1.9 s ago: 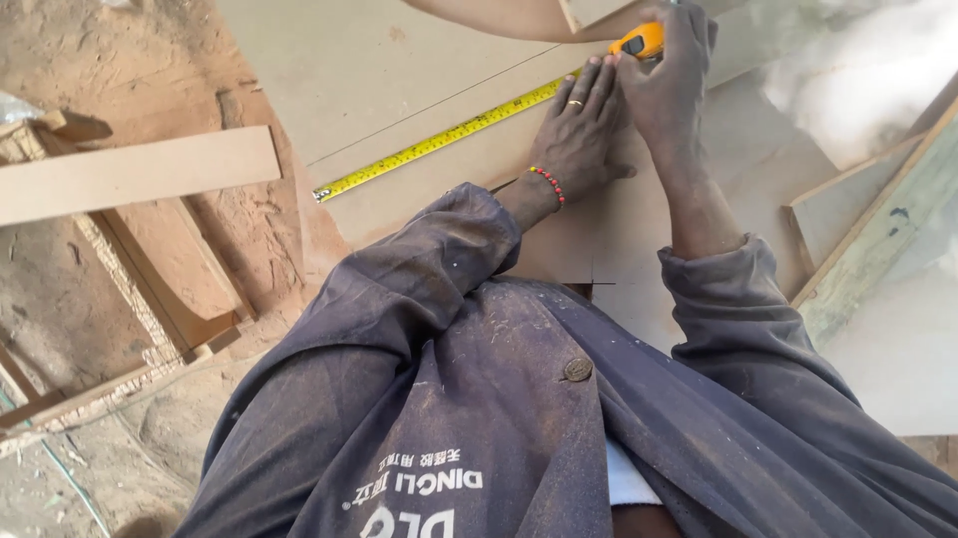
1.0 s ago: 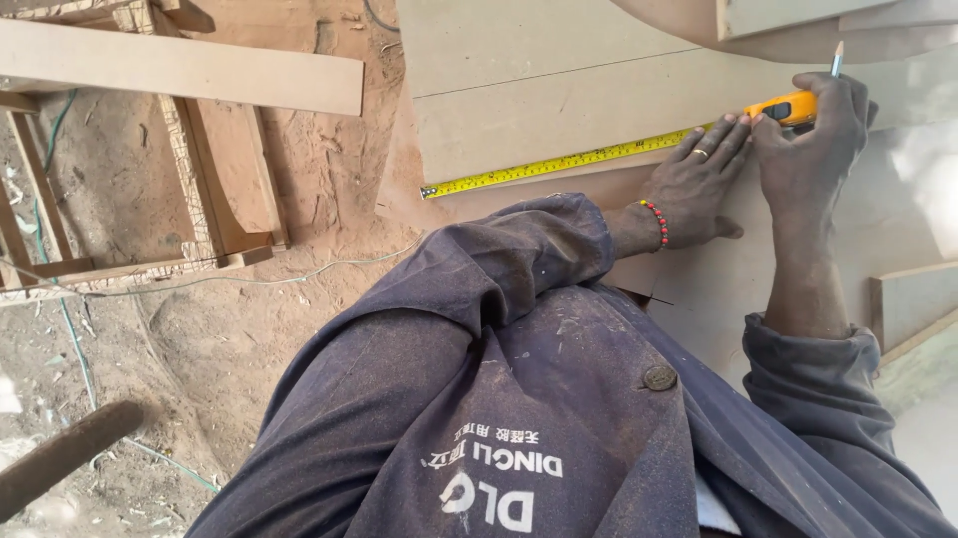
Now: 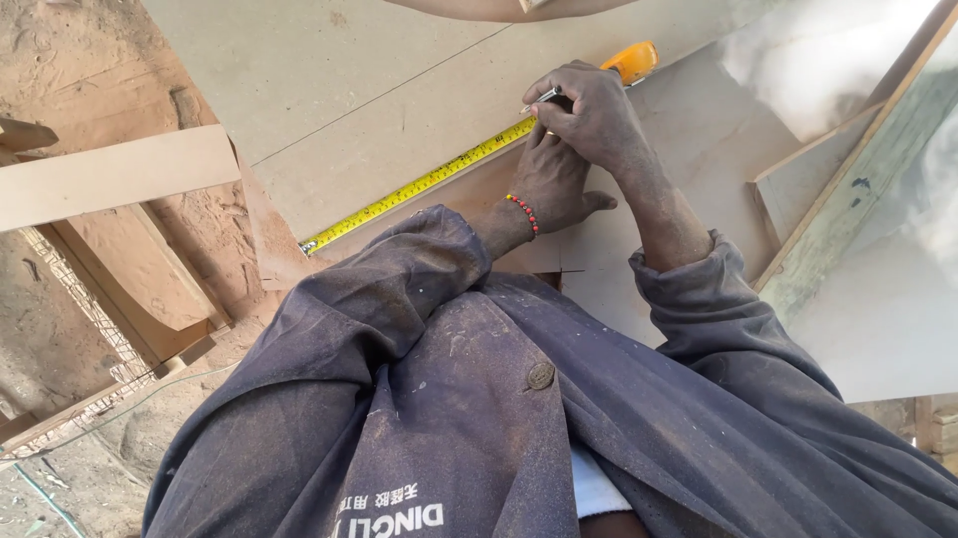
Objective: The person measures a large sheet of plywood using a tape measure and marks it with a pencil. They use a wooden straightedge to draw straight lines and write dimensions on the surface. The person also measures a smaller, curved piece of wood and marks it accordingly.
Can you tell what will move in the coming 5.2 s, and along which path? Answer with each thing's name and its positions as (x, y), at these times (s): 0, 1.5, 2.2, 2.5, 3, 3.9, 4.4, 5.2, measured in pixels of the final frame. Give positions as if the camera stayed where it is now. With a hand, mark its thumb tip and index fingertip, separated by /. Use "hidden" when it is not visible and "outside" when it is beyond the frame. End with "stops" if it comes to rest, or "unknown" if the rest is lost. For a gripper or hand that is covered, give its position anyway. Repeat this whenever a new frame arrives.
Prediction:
yellow tape measure: (630, 63) (629, 68) (620, 87) (644, 144) (681, 242) stops
pencil: (545, 97) (544, 100) (656, 45) (687, 141) hidden hidden (592, 263) (586, 242)
long wooden straightedge plank: (865, 182) (865, 182) (865, 182) (865, 182) (865, 182) (503, 151) (480, 145) (494, 129)
left hand: (616, 204)/(600, 120) (612, 208)/(598, 124) (581, 180)/(597, 113) (595, 209)/(618, 154) (612, 264)/(646, 223) (453, 85)/(494, 95) (448, 103)/(429, 107) (397, 7)/outside
right hand: (539, 106)/(529, 101) (538, 112)/(529, 113) (625, 113)/(628, 68) (627, 156)/(666, 127) (750, 254)/(807, 269) (547, 316)/(539, 257) (564, 266)/(571, 243) (568, 245)/(567, 225)

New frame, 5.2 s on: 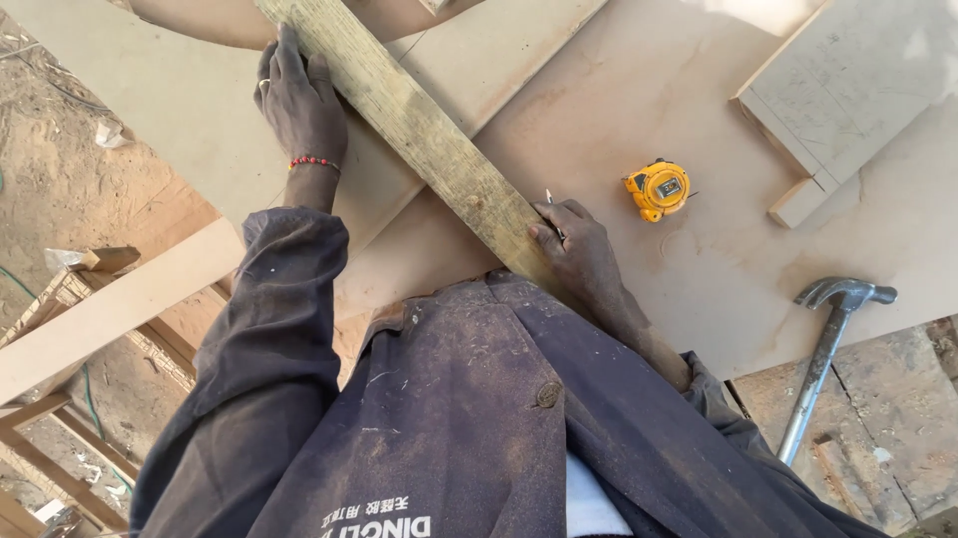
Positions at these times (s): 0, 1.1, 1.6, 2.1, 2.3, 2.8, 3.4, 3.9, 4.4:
pencil: (554, 217) (562, 235) (561, 226) stops
long wooden straightedge plank: (416, 138) (395, 144) (400, 143) stops
left hand: (315, 58)/(286, 25) (360, 125)/(293, 91) stops
right hand: (535, 225)/(532, 205) (544, 250)/(542, 227) stops

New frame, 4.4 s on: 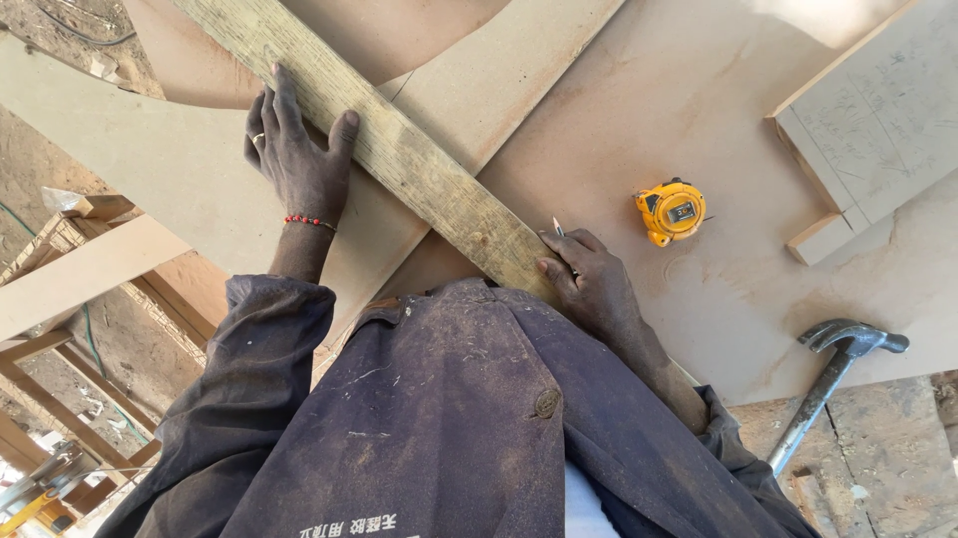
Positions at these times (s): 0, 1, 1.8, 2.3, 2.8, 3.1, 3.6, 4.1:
pencil: (561, 236) (562, 237) (561, 234) (555, 214) (428, 96) (418, 99) (406, 79) (522, 184)
long wooden straightedge plank: (389, 145) (390, 146) (392, 145) (401, 148) (399, 141) (398, 145) (397, 150) (385, 182)
left hand: (354, 113)/(276, 69) (353, 112)/(277, 69) (358, 108)/(281, 65) (454, 196)/(344, 93) stops
right hand: (545, 261)/(544, 234) (544, 260)/(544, 234) (544, 261)/(544, 234) (537, 226)/(540, 184) (423, 103)/(408, 99) (412, 106)/(399, 94) (401, 88)/(388, 95) (497, 242)/(503, 196)

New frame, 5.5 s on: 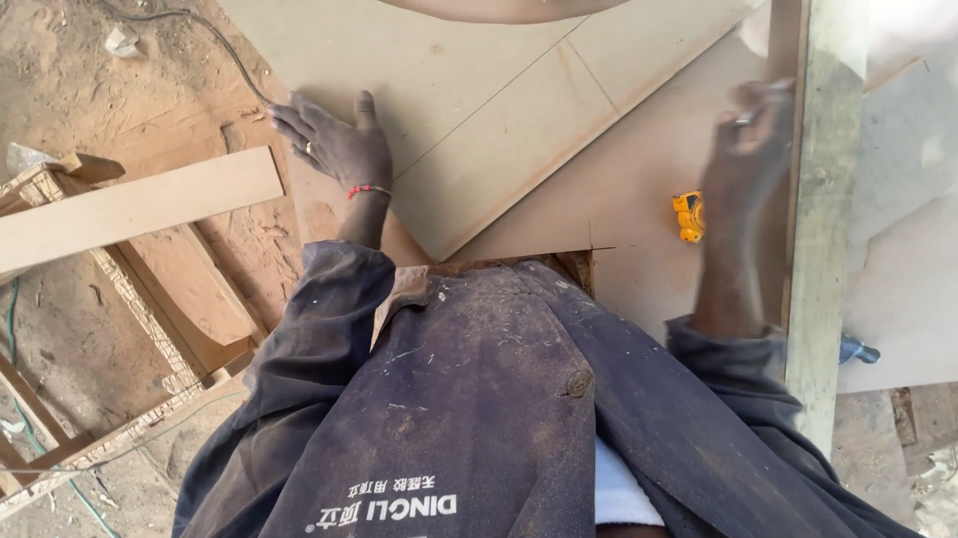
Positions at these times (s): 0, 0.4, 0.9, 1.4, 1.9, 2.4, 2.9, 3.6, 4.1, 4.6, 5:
pencil: (748, 114) (677, 164) (554, 167) (567, 163) (576, 154) (589, 155) (591, 141) (611, 136) (620, 124) (627, 133) (664, 156)
board with curved cutout: (442, 82) (507, 71) stops
left hand: (361, 93)/(290, 97) (444, 93)/(379, 82) (458, 104)/(404, 76) stops
right hand: (733, 120)/(739, 92) (666, 156)/(663, 137) (545, 169)/(539, 166) (559, 167)/(548, 167) (567, 160)/(557, 162) (582, 166)/(570, 167) (585, 149)/(573, 150) (603, 140)/(589, 140) (610, 130)/(596, 128) (619, 144)/(604, 144) (653, 155)/(640, 143)

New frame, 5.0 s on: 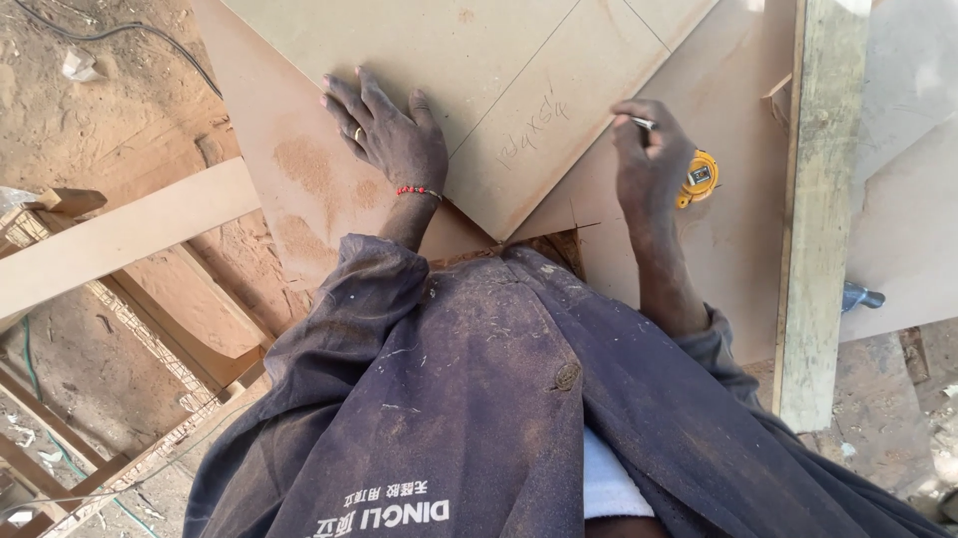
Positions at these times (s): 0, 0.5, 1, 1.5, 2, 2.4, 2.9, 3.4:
yellow tape measure: (699, 176) (686, 169) (518, 188) (441, 262) (404, 287) (314, 265) outside (137, 89)
pencil: (638, 121) (717, 144) (540, 132) (473, 200) (454, 242) (438, 218) (523, 253) (505, 233)
left hand: (416, 96)/(360, 69) (374, 119)/(354, 96) (497, 161)/(519, 155) (472, 206)/(478, 216) (442, 255)/(437, 259) (367, 241)/(355, 237) outside (181, 41)/(186, 44)
right hand: (626, 122)/(611, 110) (664, 190)/(701, 135) (505, 193)/(517, 135) (465, 220)/(457, 200) (439, 264)/(440, 244) (416, 233)/(427, 216) (494, 236)/(510, 247) (483, 225)/(496, 207)

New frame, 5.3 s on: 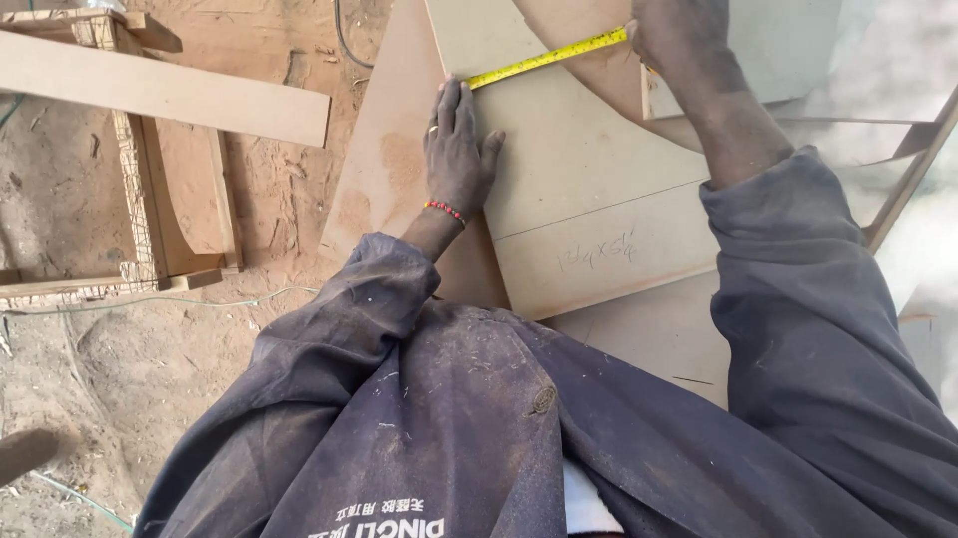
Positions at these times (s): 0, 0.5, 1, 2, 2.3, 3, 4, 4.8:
yellow tape measure: (638, 30) (625, 20) (623, 16) (621, 9) (621, 5) (677, 351) (686, 364) (686, 364)
pencil: hidden hidden hidden hidden hidden (733, 342) (566, 333) (520, 301)
board with curved cutout: (569, 172) (569, 172) (569, 172) (569, 172) (569, 172) (582, 148) (569, 151) (555, 117)
left hand: (497, 133)/(464, 85) (498, 115)/(457, 69) (500, 106)/(459, 60) (482, 94)/(452, 55) (477, 97)/(452, 59) (512, 91)/(483, 40) (574, 118)/(588, 72) (486, 171)/(494, 130)

